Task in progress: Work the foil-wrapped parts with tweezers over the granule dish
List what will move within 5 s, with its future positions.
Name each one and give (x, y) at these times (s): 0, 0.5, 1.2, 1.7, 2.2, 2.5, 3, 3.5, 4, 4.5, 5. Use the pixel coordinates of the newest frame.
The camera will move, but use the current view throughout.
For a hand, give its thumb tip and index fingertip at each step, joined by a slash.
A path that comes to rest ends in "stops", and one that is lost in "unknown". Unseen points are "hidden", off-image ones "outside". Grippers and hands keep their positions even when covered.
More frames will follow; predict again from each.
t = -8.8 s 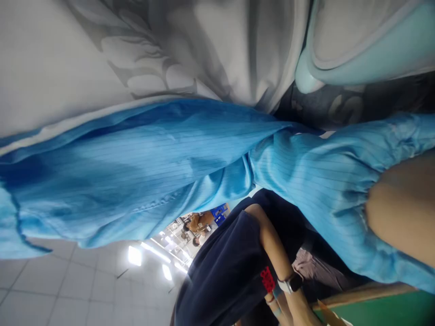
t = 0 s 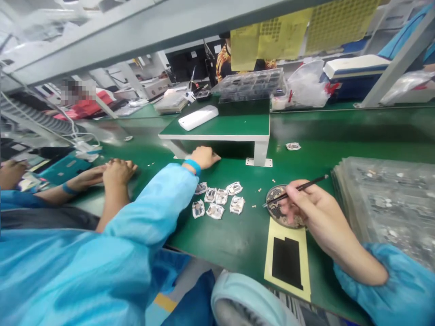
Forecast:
black tweezers: (296, 190) (293, 194) (294, 196) (300, 197) (327, 224) (319, 224) (318, 225) (315, 226) (323, 238) (320, 240) (317, 239)
white plastic housing part: hidden (251, 180) (253, 184) (258, 187) (265, 202) (275, 222) (274, 227) stops
left hand: (219, 158)/(213, 156) (268, 185)/(259, 175) (258, 182)/(257, 177) (265, 187)/(262, 182) (269, 199)/(270, 193) (281, 225)/(279, 213) (278, 227)/(276, 220) (278, 228)/(277, 221) (279, 227)/(275, 218) stops
right hand: (289, 186)/(285, 192) (286, 190)/(285, 196) (274, 198)/(274, 198) (278, 199)/(279, 200) (301, 224)/(305, 217) (297, 227)/(300, 223) (297, 228)/(298, 225) (297, 231)/(296, 221) (299, 235)/(298, 233) (296, 236)/(292, 234) (295, 236)/(291, 231)

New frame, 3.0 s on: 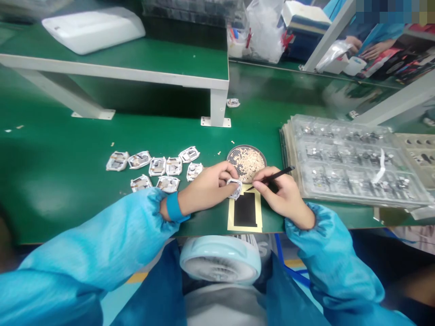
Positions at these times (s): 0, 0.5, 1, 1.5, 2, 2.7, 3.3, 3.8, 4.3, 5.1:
black tweezers: (271, 177) (269, 179) (277, 187) (274, 190) (272, 189) (274, 187) (270, 177) (268, 167) outside (424, 98)
white plastic housing part: (234, 187) (234, 189) (234, 187) (234, 187) (234, 187) (233, 186) (233, 177) (233, 177) (228, 169) (217, 162)
left hand: (238, 187)/(235, 180) (238, 187)/(236, 181) (238, 186)/(235, 179) (238, 186)/(236, 178) (238, 187)/(236, 178) (236, 189)/(236, 177) (241, 186)/(240, 168) (241, 184)/(241, 168) (238, 171)/(234, 156) (227, 151)/(221, 155)
right hand: (254, 184)/(255, 181) (254, 186)/(254, 177) (257, 189)/(258, 188) (254, 191)/(252, 190) (254, 191)/(251, 188) (255, 193)/(256, 191) (245, 179)/(245, 177) (246, 171)/(248, 168) outside/(428, 125) (296, 112)/(297, 110)

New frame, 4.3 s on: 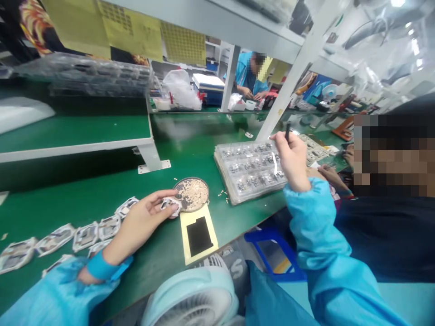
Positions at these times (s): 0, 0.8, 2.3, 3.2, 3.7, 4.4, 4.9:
black tweezers: (287, 133) (260, 131) (179, 182) (179, 180) (180, 180) (177, 182) (182, 185)
white plastic housing part: (171, 206) (159, 205) (159, 190) (161, 191) (162, 191) (158, 194) (159, 194)
left hand: (179, 205)/(177, 193) (163, 192)/(162, 197) (162, 196)/(159, 180) (156, 192)/(160, 182) stops
right hand: (275, 136)/(269, 142) (210, 149)/(212, 146) (163, 187)/(172, 193) (162, 193)/(169, 185) (163, 192)/(170, 186) (167, 187)/(169, 190) (176, 186)/(172, 189)

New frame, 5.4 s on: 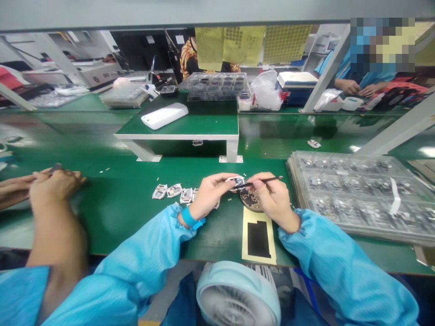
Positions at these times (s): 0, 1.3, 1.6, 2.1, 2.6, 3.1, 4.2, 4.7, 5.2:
black tweezers: (258, 182) (255, 180) (252, 178) (262, 178) (251, 187) (259, 179) (251, 185) (259, 194) (260, 182)
white plastic housing part: (236, 183) (235, 183) (231, 182) (236, 185) (235, 185) (228, 177) (227, 181) (215, 173) (203, 164)
white plastic housing part: (198, 142) (198, 142) (198, 142) (198, 142) (198, 142) (198, 142) (198, 142) (198, 142) (220, 165)
left hand: (238, 181)/(239, 176) (238, 184)/(237, 180) (236, 183)/(235, 180) (235, 186)/(238, 182) (235, 186)/(238, 184) (227, 176)/(228, 176) (227, 179)/(230, 175) unknown
right hand: (256, 181)/(249, 181) (239, 185)/(242, 184) (237, 184)/(240, 183) (245, 180)/(245, 179) (240, 188)/(239, 186) (255, 182)/(256, 185) (243, 184)/(244, 184) (259, 172)/(255, 185) (256, 182)/(257, 182)

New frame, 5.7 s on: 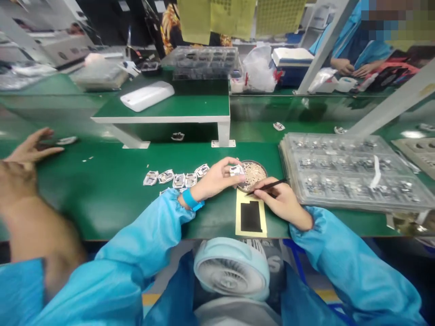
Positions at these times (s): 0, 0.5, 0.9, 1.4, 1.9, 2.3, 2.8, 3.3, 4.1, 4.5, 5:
black tweezers: (266, 187) (268, 185) (277, 184) (269, 190) (270, 191) (271, 188) (272, 183) (304, 175) (381, 131) (334, 120) (245, 161)
white plastic housing part: (237, 171) (237, 193) (237, 193) (238, 193) (239, 192) (238, 192) (239, 190) (241, 174) (231, 169) (217, 167) (213, 156)
small dark metallic component: hidden hidden hidden hidden hidden hidden hidden hidden hidden (303, 138) (225, 167)
left hand: (244, 178)/(241, 165) (242, 192)/(244, 189) (241, 191)/(244, 188) (241, 192)/(244, 186) (242, 190)/(245, 186) (242, 184)/(248, 181) (243, 184)/(250, 181) (238, 176)/(239, 168) (232, 164)/(227, 161) (228, 159)/(226, 159) (215, 153)/(224, 152)
right hand: (255, 189)/(255, 187) (258, 191)/(259, 191) (262, 189)/(263, 186) (256, 193)/(253, 191) (256, 196)/(254, 191) (258, 194)/(257, 192) (260, 189)/(261, 186) (300, 173)/(291, 188) (369, 140)/(379, 139) (307, 134)/(304, 130) (230, 167)/(235, 171)

